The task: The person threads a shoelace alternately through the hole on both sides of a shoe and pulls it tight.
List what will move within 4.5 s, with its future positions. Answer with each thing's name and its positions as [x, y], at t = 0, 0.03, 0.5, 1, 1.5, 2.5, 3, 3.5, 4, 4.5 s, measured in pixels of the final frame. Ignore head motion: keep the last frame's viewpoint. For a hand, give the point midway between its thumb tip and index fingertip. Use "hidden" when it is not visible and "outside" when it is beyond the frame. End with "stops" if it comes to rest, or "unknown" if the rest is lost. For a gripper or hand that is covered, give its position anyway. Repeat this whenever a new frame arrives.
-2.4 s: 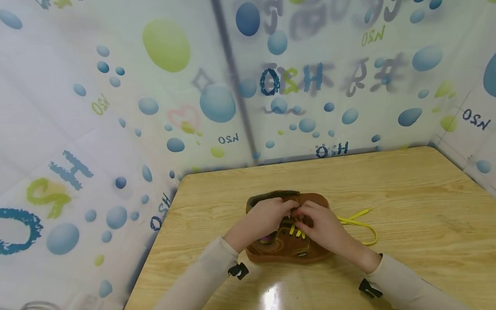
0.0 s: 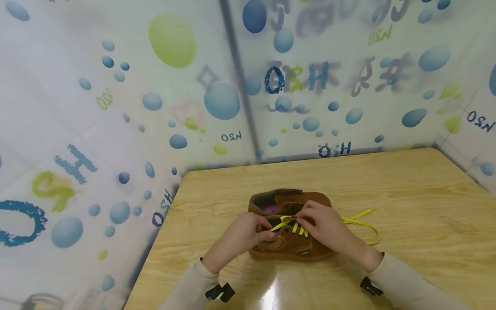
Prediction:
left hand: [269, 232] [270, 232] [287, 224] [277, 230] [283, 228] [276, 218] [279, 216] [277, 211] [278, 218] [271, 226]

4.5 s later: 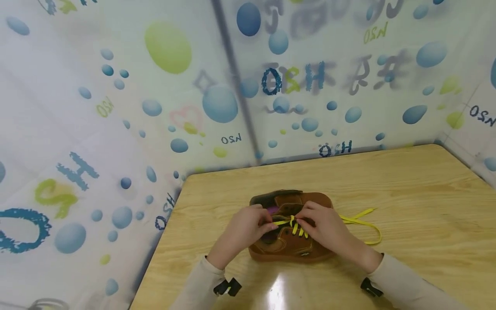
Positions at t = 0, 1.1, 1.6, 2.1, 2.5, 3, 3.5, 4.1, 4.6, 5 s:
yellow shoelace: [292, 225] [290, 225] [276, 227] [277, 226] [275, 224] [277, 224] [279, 225] [286, 227] [290, 222] [268, 223]
left hand: [270, 227] [269, 229] [266, 228] [274, 217] [273, 211] [273, 225] [271, 232] [282, 229] [285, 229] [250, 197]
right hand: [291, 220] [292, 222] [283, 232] [282, 233] [283, 232] [283, 232] [283, 232] [284, 230] [286, 234] [285, 236]

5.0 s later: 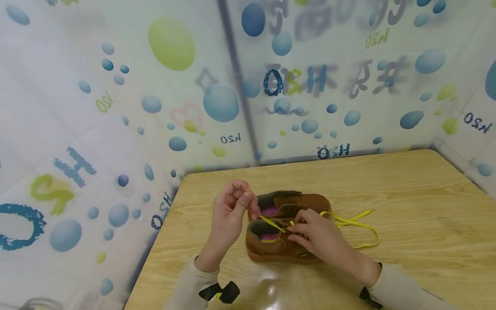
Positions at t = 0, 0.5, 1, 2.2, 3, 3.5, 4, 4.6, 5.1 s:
yellow shoelace: [271, 223] [278, 231] [281, 233] [279, 232] [284, 231] [281, 232] [283, 231] [282, 232] [278, 232]
left hand: [253, 197] [266, 229] [269, 235] [274, 225] [283, 218] [283, 220] [279, 217] [282, 220] [265, 198]
right hand: [285, 237] [285, 236] [284, 236] [283, 223] [284, 222] [285, 225] stops

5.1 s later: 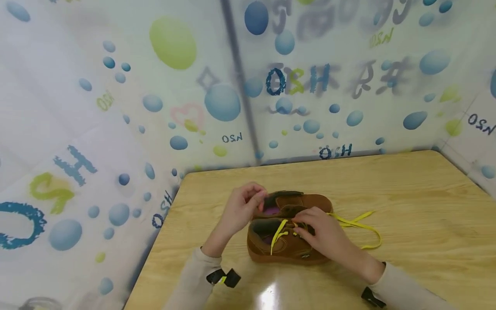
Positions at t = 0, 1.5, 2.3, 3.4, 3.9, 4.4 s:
yellow shoelace: [279, 232] [283, 231] [301, 230] stops
yellow shoelace: [358, 225] [358, 225] [356, 225] [356, 247] [349, 241] [350, 240]
left hand: [267, 198] [271, 236] [276, 217] [306, 206] [302, 205] [296, 215]
right hand: [289, 226] [290, 227] [358, 210] [307, 210] stops

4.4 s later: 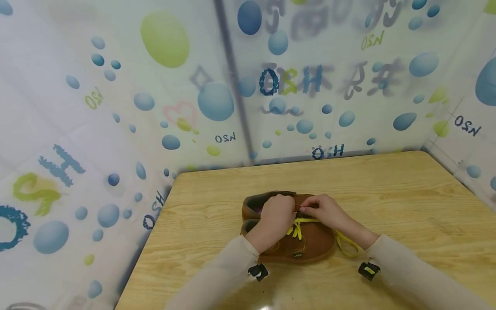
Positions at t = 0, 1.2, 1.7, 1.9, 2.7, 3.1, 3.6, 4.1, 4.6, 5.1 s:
yellow shoelace: [342, 239] [342, 239] [342, 239] [341, 239] [343, 244] [344, 247] [341, 246] [280, 190] [300, 212] [304, 217]
left hand: [289, 215] [291, 214] [294, 215] [295, 215] [294, 208] [293, 216] [294, 201] [244, 141] [285, 192] [290, 197]
right hand: [296, 210] [297, 211] [297, 214] [298, 214] [298, 215] [299, 218] [299, 219] [298, 219] [293, 199] [289, 190]

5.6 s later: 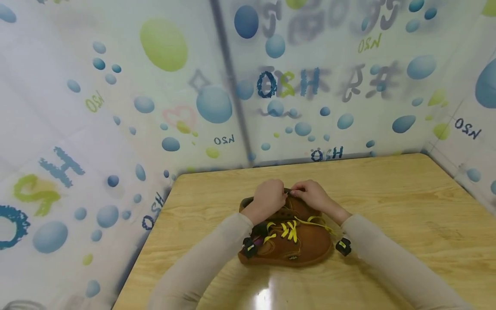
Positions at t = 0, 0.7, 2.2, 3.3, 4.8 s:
yellow shoelace: [304, 220] [304, 221] [302, 220] [293, 204] [295, 212]
left hand: [280, 200] [282, 199] [282, 197] [289, 152] [283, 204]
right hand: [287, 193] [287, 193] [288, 195] [288, 197] [287, 213]

